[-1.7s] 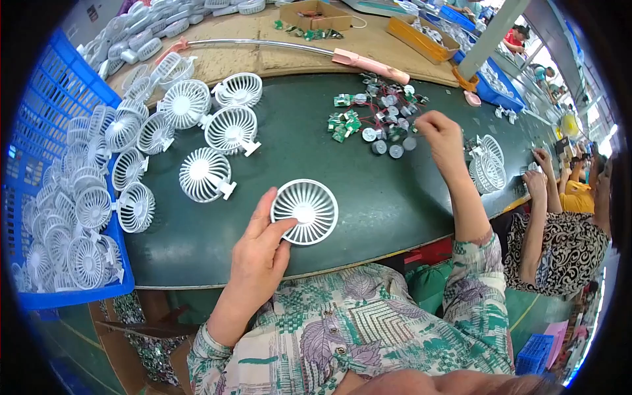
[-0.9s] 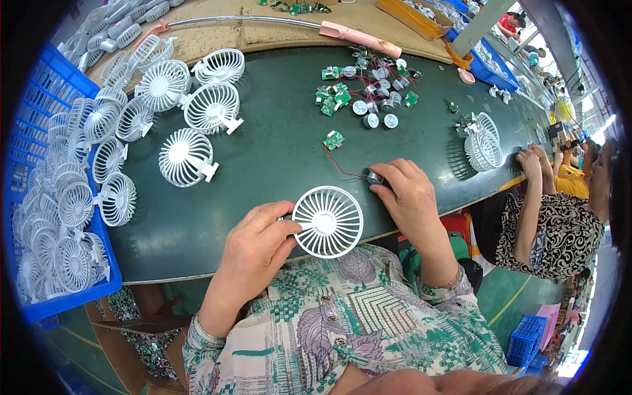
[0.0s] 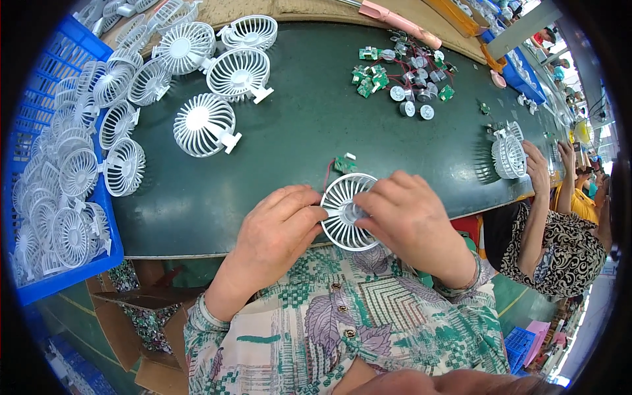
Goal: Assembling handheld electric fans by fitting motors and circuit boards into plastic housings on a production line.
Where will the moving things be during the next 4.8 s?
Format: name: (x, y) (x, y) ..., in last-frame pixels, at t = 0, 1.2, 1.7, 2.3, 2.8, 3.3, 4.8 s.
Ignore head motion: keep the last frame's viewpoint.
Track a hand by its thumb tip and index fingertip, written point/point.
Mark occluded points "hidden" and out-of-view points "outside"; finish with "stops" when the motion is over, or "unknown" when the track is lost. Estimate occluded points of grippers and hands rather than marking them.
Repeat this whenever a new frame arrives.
white round fan grille housing: (354, 211) (352, 209) (439, 164) (483, 153) stops
white round fan grille housing: (204, 124) (204, 124) (202, 117) (275, 167) (324, 201) (333, 219) (328, 223)
small motor wired to green circuit board: hidden hidden hidden hidden (340, 95) (331, 108) (361, 203)
left hand: (315, 230)/(321, 213) (308, 221)/(316, 209) (211, 149)/(227, 127) (237, 177)/(226, 142) (295, 228)/(292, 187) (293, 228)/(303, 217) (292, 228)/(297, 218)
right hand: (365, 225)/(363, 208) (356, 242)/(345, 214) (420, 192)/(439, 169) (406, 82)/(413, 74) (337, 121)/(343, 114) (376, 126)/(373, 111) (363, 215)/(359, 192)

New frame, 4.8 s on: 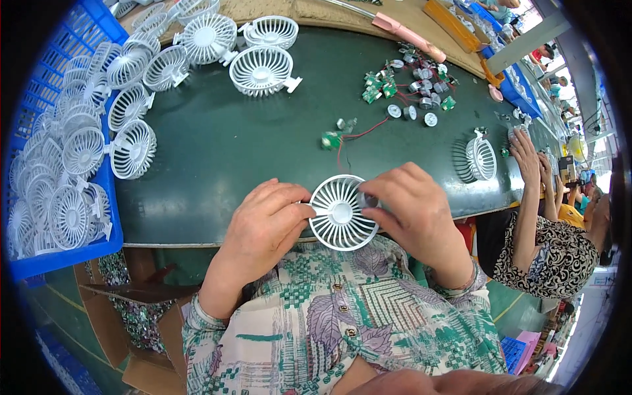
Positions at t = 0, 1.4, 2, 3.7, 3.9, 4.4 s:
white round fan grille housing: (344, 212) (364, 198) (489, 158) stops
white round fan grille housing: (261, 70) (261, 70) (305, 148) (348, 196) stops
small motor wired to green circuit board: (369, 199) (354, 197) hidden hidden hidden hidden
small motor wired to green circuit board: (394, 112) (394, 112) (394, 112) (345, 197) stops
left hand: (302, 222)/(308, 212) (267, 158)/(281, 117) (252, 172)/(267, 166) (311, 216)/(319, 201) (310, 216)/(318, 202) (214, 98)/(215, 47)
right hand: (371, 211)/(369, 188) (366, 230)/(357, 209) (478, 169)/(487, 155) (352, 216)/(347, 190) (349, 222)/(351, 195) (346, 234)/(341, 202)

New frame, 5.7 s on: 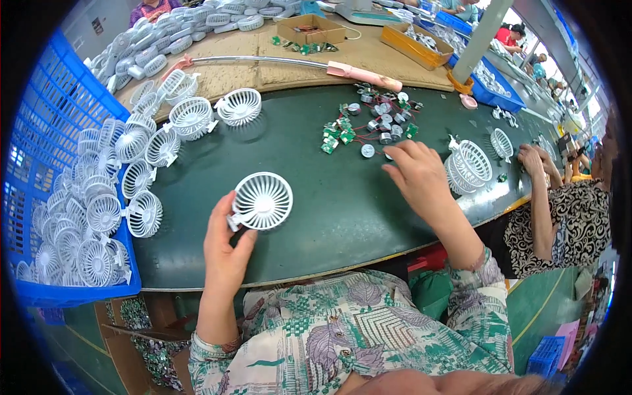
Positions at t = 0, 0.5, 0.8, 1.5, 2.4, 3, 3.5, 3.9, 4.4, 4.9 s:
white round fan grille housing: (461, 175) (461, 175) (461, 175) (461, 175) (461, 175) (461, 175) (461, 175) (485, 167) (493, 158) hidden
white round fan grille housing: (466, 170) (466, 170) (466, 170) (466, 170) (466, 170) (466, 170) (466, 170) (490, 161) (497, 153) hidden
white round fan grille housing: (472, 164) (472, 164) (472, 164) (472, 164) (472, 164) (472, 164) (472, 164) (494, 156) (502, 149) hidden
white round fan grille housing: (263, 200) (311, 234) (326, 258) (316, 246) (317, 245) (322, 236) (486, 155) (499, 151) (507, 145) hidden
white round fan grille housing: (240, 106) (240, 106) (240, 106) (240, 106) (240, 106) (236, 116) (264, 192) (287, 192) (346, 220) (352, 226)
small motor wired to green circuit board: (367, 151) (346, 148) (358, 201) (322, 247) (317, 245) (310, 237) hidden hidden hidden hidden
left hand: (248, 230)/(229, 193) (282, 253)/(288, 242) (294, 269)/(302, 257) (291, 260)/(294, 249) (285, 263)/(288, 250) (239, 137)/(234, 130) (244, 212)/(245, 185) (268, 238)/(263, 208) (314, 251)/(322, 234) (320, 254)/(329, 238)
right hand: (387, 170)/(387, 153) (348, 160)/(351, 147) (357, 202)/(362, 192) (326, 260)/(327, 247) (339, 277)/(314, 252) (320, 272)/(312, 251) (464, 175)/(471, 159) (492, 167)/(495, 154) (389, 135)/(387, 122) (358, 127)/(356, 117)

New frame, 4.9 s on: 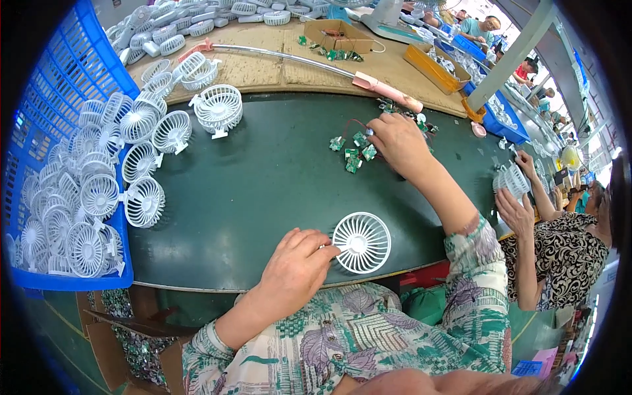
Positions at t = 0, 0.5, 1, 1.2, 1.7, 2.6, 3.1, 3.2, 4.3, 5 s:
white round fan grille housing: (361, 242) (363, 247) (362, 251) (360, 249) (356, 248) (374, 241) (472, 196) (479, 193) stops
white round fan grille housing: (144, 201) (144, 201) (144, 201) (144, 201) (144, 201) (144, 201) (217, 200) (249, 208) (337, 265) (336, 269)
small motor wired to green circuit board: (371, 132) (392, 197) (394, 207) (388, 206) (356, 250) (368, 240) hidden hidden hidden hidden
small motor wired to green circuit board: hidden hidden hidden hidden hidden hidden hidden hidden (315, 183) (319, 89)
left hand: (323, 265)/(335, 250) (322, 265)/(334, 254) (322, 267)/(333, 256) (322, 266)/(332, 254) (320, 268)/(331, 255) (192, 211)/(187, 190) (226, 229)/(227, 211) (254, 239)/(263, 219) (300, 279)/(310, 267) (300, 278)/(308, 268)
right hand: (372, 141)/(372, 131) (386, 203)/(399, 200) (396, 206)/(405, 200) (382, 218)/(387, 202) (369, 264)/(357, 247) (370, 273)/(366, 250) (451, 208)/(460, 190) (432, 196)/(437, 177) (323, 188)/(324, 176) (321, 97)/(321, 94)

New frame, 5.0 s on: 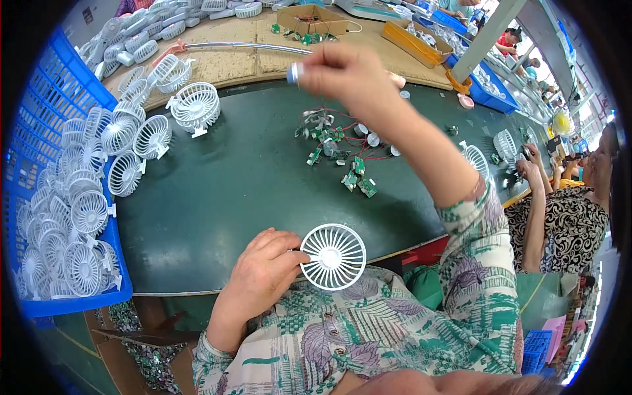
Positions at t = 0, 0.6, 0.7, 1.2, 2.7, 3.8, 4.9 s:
white round fan grille housing: (333, 257) (332, 262) (333, 262) (332, 258) (322, 244) (454, 167) (452, 166)
white round fan grille housing: (195, 105) (195, 105) (195, 105) (195, 105) (195, 105) (237, 218) (272, 233)
small motor wired to green circuit board: (295, 73) (338, 169) (343, 195) (333, 175) (324, 244) hidden hidden
small motor wired to green circuit board: hidden (306, 109) (306, 109) (306, 109) (306, 109) (306, 109) (270, 234)
left hand: (298, 270)/(304, 258) (307, 274)/(310, 263) (305, 274)/(311, 262) (303, 271)/(308, 259) (289, 261)/(292, 251) (257, 249)/(253, 237) (262, 265)/(251, 248)
right hand: (297, 80)/(298, 78) (340, 171)/(331, 162) (345, 195)/(341, 184) (328, 186)/(335, 169) (341, 282)/(321, 251) (435, 180)/(441, 160) (286, 242)/(269, 227)

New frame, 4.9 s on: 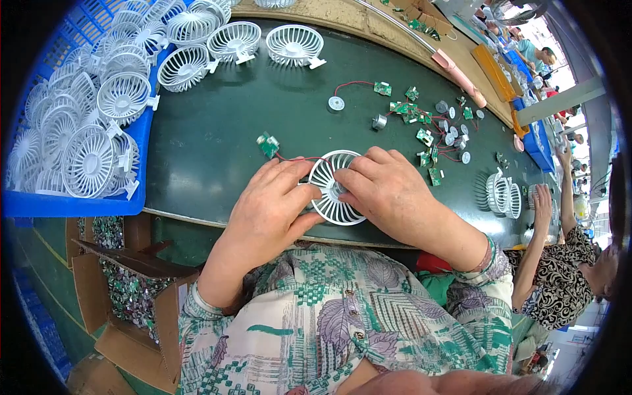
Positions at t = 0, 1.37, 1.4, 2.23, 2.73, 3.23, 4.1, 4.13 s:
white round fan grille housing: (341, 188) (339, 186) (346, 186) (501, 190) stops
white round fan grille housing: (294, 45) (298, 43) (292, 43) (318, 168) (325, 171) (354, 220) (358, 210) (359, 211)
small motor wired to green circuit board: (337, 103) (337, 103) (337, 103) (337, 103) (361, 139) (382, 175) (358, 211) (359, 212)
left hand: (315, 217)/(313, 195) (271, 80)/(286, 52) (268, 76)/(282, 51) (263, 190)/(283, 184) (290, 208)/(294, 183) (308, 227)/(318, 216) (321, 222)/(327, 211) (321, 222)/(326, 211)
right hand: (347, 201)/(339, 180) (346, 222)/(340, 194) (349, 224)/(345, 197) (471, 183)/(479, 165) (331, 121)/(333, 113) (374, 186)/(380, 170) (355, 230)/(362, 210) (356, 231)/(363, 209)

